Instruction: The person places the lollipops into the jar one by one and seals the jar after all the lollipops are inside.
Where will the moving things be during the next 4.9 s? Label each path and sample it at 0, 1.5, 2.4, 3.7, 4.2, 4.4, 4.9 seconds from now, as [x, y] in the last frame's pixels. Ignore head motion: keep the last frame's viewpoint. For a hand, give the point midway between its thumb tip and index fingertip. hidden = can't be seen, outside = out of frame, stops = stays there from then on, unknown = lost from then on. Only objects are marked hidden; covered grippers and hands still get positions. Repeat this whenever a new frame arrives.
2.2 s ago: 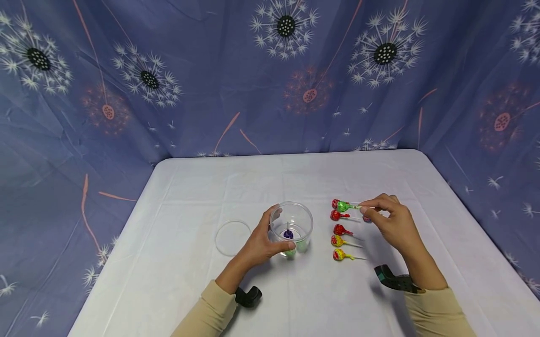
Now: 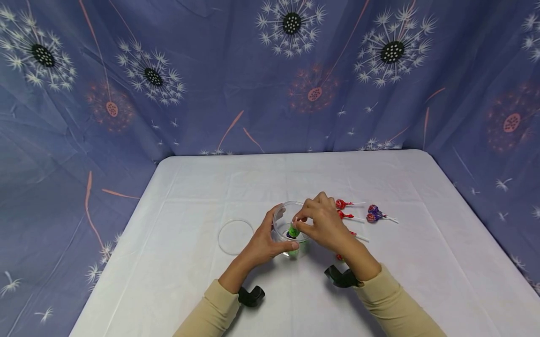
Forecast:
right hand: [299, 225] [358, 198] [394, 205] [397, 218] [397, 218] [398, 217] [397, 213]

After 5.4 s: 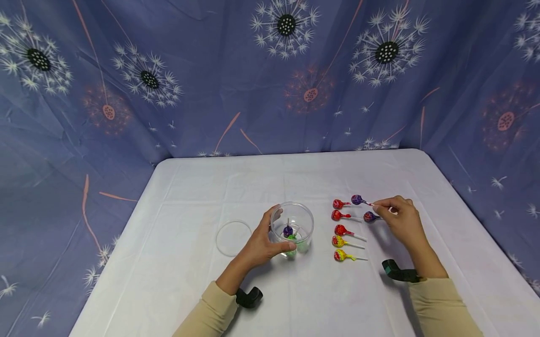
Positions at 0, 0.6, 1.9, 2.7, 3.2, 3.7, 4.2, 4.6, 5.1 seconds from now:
purple lollipop: [359, 200] [334, 198] [288, 220] [285, 229] stops
right hand: [380, 206] [357, 202] [303, 212] [288, 221] [291, 219] [313, 207] [352, 198] [371, 200] [383, 207]

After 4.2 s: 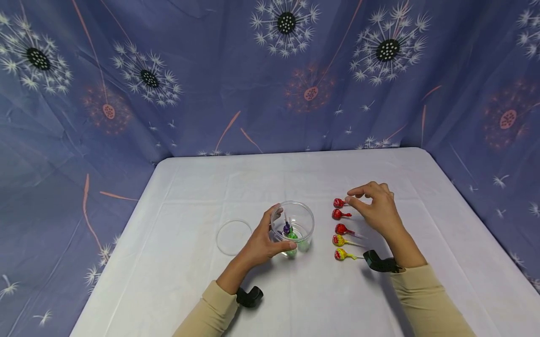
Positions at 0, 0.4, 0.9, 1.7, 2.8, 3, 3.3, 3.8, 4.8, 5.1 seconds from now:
purple lollipop: [371, 216] [371, 216] [371, 216] [372, 216] [371, 216] [371, 212] [362, 205] [343, 199] [302, 218] [299, 220]
right hand: [353, 198] [372, 199] [384, 206] [389, 217] [391, 217] [390, 213] [381, 207] [364, 201] [312, 210] [305, 214]

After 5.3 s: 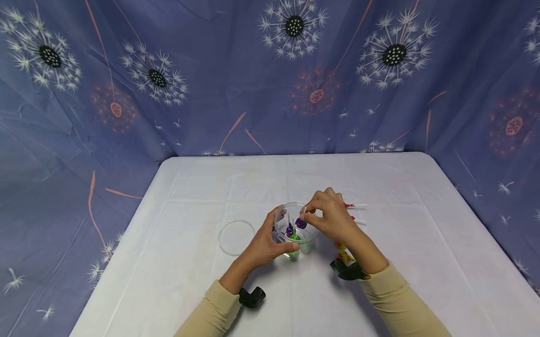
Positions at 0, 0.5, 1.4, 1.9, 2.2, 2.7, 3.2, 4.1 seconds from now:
purple lollipop: [301, 223] [308, 234] stops
right hand: [306, 218] [309, 215] [355, 221] [363, 243] [364, 254] [365, 261] [365, 262] [366, 251]

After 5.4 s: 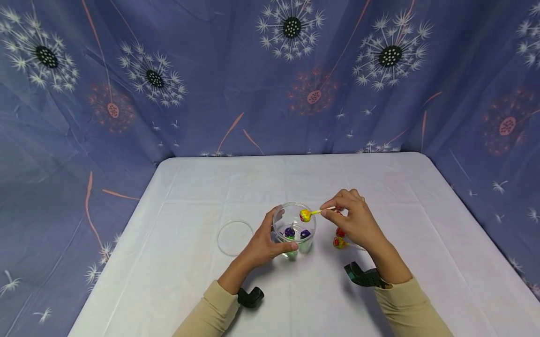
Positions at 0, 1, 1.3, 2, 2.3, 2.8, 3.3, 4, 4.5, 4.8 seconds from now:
yellow lollipop: [306, 215] [301, 225] [295, 234] stops
yellow lollipop: [340, 242] [340, 242] [340, 242] [340, 242] [340, 242] [340, 242] [340, 243] [341, 242] [341, 242] [337, 230]
right hand: [327, 213] [306, 218] [306, 218] [336, 218] [344, 224] [356, 234] [357, 247] [359, 248] [360, 243] [356, 232]

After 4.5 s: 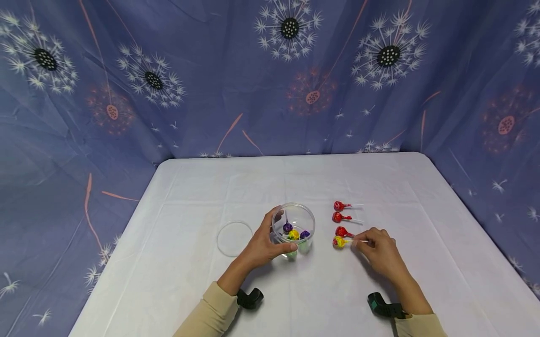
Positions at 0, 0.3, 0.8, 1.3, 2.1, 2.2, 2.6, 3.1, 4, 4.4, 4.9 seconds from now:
yellow lollipop: [340, 242] [336, 230] [326, 214] [309, 211] [293, 223] [291, 224] [288, 226] [286, 232] stops
right hand: [360, 244] [355, 232] [345, 214] [328, 210] [302, 216] [300, 216] [293, 218] [291, 216] [334, 215] [351, 222] [359, 230]

